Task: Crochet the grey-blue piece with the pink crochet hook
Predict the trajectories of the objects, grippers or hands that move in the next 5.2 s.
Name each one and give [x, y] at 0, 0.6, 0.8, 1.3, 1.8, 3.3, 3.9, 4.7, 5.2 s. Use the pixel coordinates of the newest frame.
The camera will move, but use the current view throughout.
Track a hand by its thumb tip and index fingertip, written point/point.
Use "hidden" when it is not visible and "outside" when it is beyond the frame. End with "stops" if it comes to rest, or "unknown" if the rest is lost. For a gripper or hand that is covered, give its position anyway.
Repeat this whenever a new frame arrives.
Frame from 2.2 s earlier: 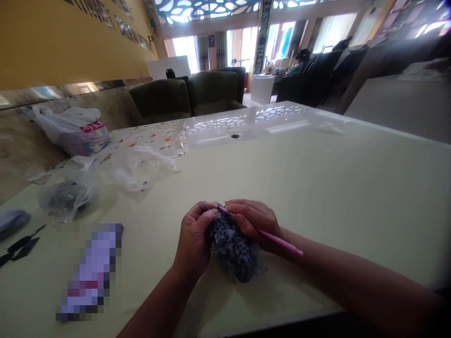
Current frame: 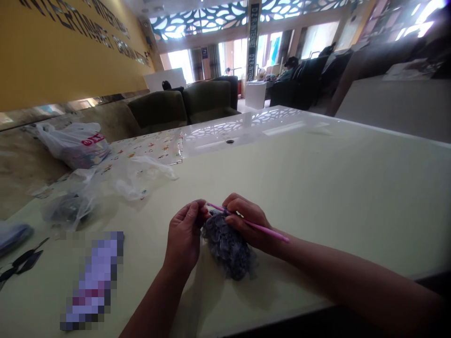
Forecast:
grey-blue crochet piece: [228, 245] [226, 242] [228, 240] [231, 237] [242, 236] [239, 241] [236, 246] [232, 244] [232, 242]
pink crochet hook: [248, 222] [248, 221] [251, 215] [252, 219] [260, 199] [255, 206] [255, 217] [242, 225] [243, 222]
left hand: [199, 201]/[203, 203] [177, 199]/[181, 208] [164, 194]/[162, 211] [164, 193]/[164, 198] [158, 214]/[160, 208] [192, 193]/[191, 186] [210, 209]/[219, 215] [222, 210]/[219, 201] [220, 211]/[217, 200]
right hand: [227, 219]/[232, 223] [227, 215]/[232, 221] [228, 210]/[230, 210] [227, 217]/[238, 218] [238, 196]/[243, 204] [234, 207]/[239, 211] [229, 217]/[239, 220] [224, 213]/[228, 219] [224, 217]/[226, 217]

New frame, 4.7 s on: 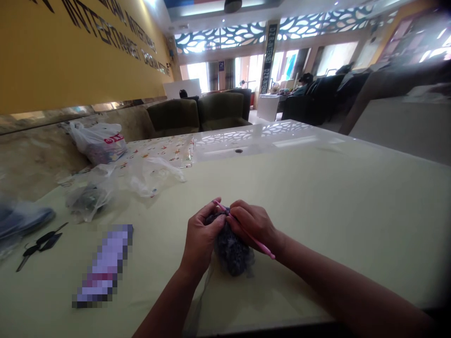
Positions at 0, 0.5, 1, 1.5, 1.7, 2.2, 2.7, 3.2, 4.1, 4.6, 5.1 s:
grey-blue crochet piece: [233, 247] [234, 246] [232, 246] [221, 245] [221, 243] [217, 241] [233, 240] [229, 250] [227, 255] [226, 253] [215, 247]
pink crochet hook: [245, 230] [246, 227] [247, 235] [249, 237] [241, 233] [259, 224] [257, 213] [250, 217] [252, 226] [247, 236] [257, 219]
left hand: [227, 214]/[225, 205] [225, 215]/[223, 204] [225, 217]/[224, 201] [215, 214]/[216, 197] [215, 213]/[214, 196] [214, 214]/[218, 205] [220, 213]/[221, 203] [223, 217]/[212, 191] [228, 223]/[221, 196] [227, 221]/[225, 199] [212, 218]/[215, 200]
right hand: [229, 217]/[232, 223] [228, 220]/[230, 221] [228, 222]/[228, 222] [232, 223]/[225, 222] [228, 222]/[224, 219] [233, 217]/[228, 223] [237, 205]/[238, 214] [232, 210]/[234, 221] [229, 217]/[225, 218] [228, 219]/[229, 223] [235, 215]/[236, 225]

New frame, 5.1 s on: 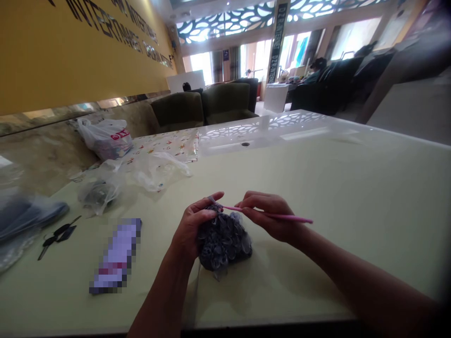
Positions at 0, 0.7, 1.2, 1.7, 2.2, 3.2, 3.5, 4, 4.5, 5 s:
grey-blue crochet piece: [223, 241] [244, 232] [241, 253] [238, 259] [228, 248] [252, 234] [249, 239] [243, 246] [229, 240] [229, 243]
pink crochet hook: [267, 214] [273, 209] [262, 220] [258, 234] [270, 207] [267, 203] [264, 207] [261, 210] [264, 204] [262, 208]
left hand: [220, 213]/[222, 194] [227, 207]/[234, 199] [238, 216]/[219, 185] [236, 218]/[231, 191] [223, 213]/[225, 191] [229, 209]/[236, 202] [228, 207]/[227, 192] [238, 218]/[224, 188] [221, 210]/[225, 212] [225, 223]/[229, 214]
right hand: [243, 209]/[244, 219] [250, 196]/[246, 200] [240, 215]/[233, 216] [238, 218]/[242, 225] [247, 207]/[251, 222] [247, 193]/[246, 200] [244, 198]/[243, 205] [241, 203]/[238, 208] [244, 201]/[240, 209] [242, 204]/[239, 212]

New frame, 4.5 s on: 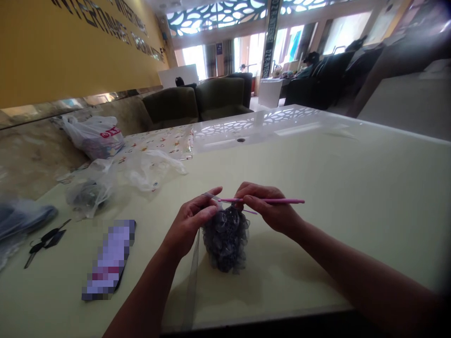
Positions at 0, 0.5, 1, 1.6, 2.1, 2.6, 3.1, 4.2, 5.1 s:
grey-blue crochet piece: [226, 238] [226, 241] [231, 243] [233, 245] [234, 245] [228, 249] [231, 248] [237, 250] [236, 251]
pink crochet hook: [261, 201] [260, 205] [260, 223] [257, 230] [263, 227] [265, 225] stops
left hand: [218, 209]/[222, 211] [222, 222]/[226, 212] [221, 217]/[220, 189] [222, 221]/[223, 193] [220, 217]/[219, 191] [217, 213]/[214, 190] [226, 217]/[215, 188] [225, 226]/[222, 196] [230, 226]/[216, 188]
right hand: [241, 198]/[237, 207] [239, 201]/[236, 209] [238, 209]/[226, 205] [231, 219]/[231, 224] [231, 227]/[237, 223] [230, 229]/[235, 233] [233, 213]/[230, 215] [234, 209]/[236, 211] [235, 211]/[236, 211]

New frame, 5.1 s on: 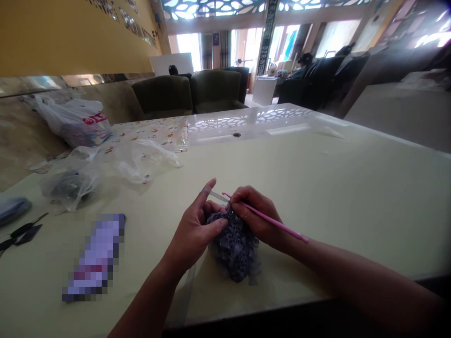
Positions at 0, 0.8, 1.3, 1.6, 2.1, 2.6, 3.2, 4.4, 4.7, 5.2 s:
grey-blue crochet piece: [234, 244] [230, 236] [228, 240] [231, 244] [228, 237] [228, 239] [233, 241] [227, 241] stops
pink crochet hook: [266, 218] [272, 207] [271, 209] [271, 215] [268, 209] [272, 208] [267, 213] [270, 215] [266, 221] [258, 231]
left hand: [229, 219]/[213, 181] [224, 216]/[224, 198] [223, 215]/[223, 211] [225, 216]/[221, 191] [219, 215]/[213, 184] [220, 216]/[220, 214] [222, 217]/[209, 183] [219, 215]/[213, 184] [218, 213]/[213, 186] [216, 211]/[219, 206]
right hand: [233, 205]/[234, 204] [240, 201]/[234, 206] [238, 216]/[234, 220] [235, 215]/[233, 220] [235, 203]/[232, 208] [238, 217]/[235, 218] [235, 209]/[230, 205] [234, 214]/[231, 219] [230, 213]/[232, 220] [225, 214]/[227, 217]

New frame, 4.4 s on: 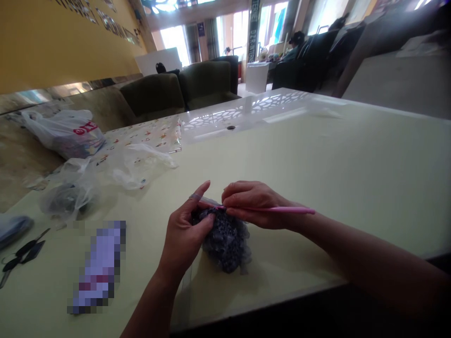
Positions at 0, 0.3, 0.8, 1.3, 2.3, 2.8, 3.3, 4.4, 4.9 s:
grey-blue crochet piece: [225, 239] [225, 239] [227, 237] [227, 237] [222, 224] [215, 218] [218, 219] [223, 226] [213, 213]
pink crochet hook: [266, 209] [264, 215] [257, 226] [257, 226] [230, 191] [231, 170] [235, 179] [228, 189] [206, 185]
left hand: [216, 214]/[207, 183] [215, 211]/[207, 185] [213, 210]/[216, 204] [213, 207]/[213, 207] [208, 204]/[201, 183] [202, 199]/[194, 183] [203, 202]/[196, 183] [209, 205]/[210, 188] [199, 202]/[189, 179]
right hand: [229, 212]/[228, 217] [226, 211]/[229, 217] [221, 212]/[224, 215] [223, 210]/[222, 214] [208, 190]/[220, 190] [224, 153]/[209, 178] [216, 172]/[210, 186] [224, 174]/[196, 171] [237, 193]/[238, 195]

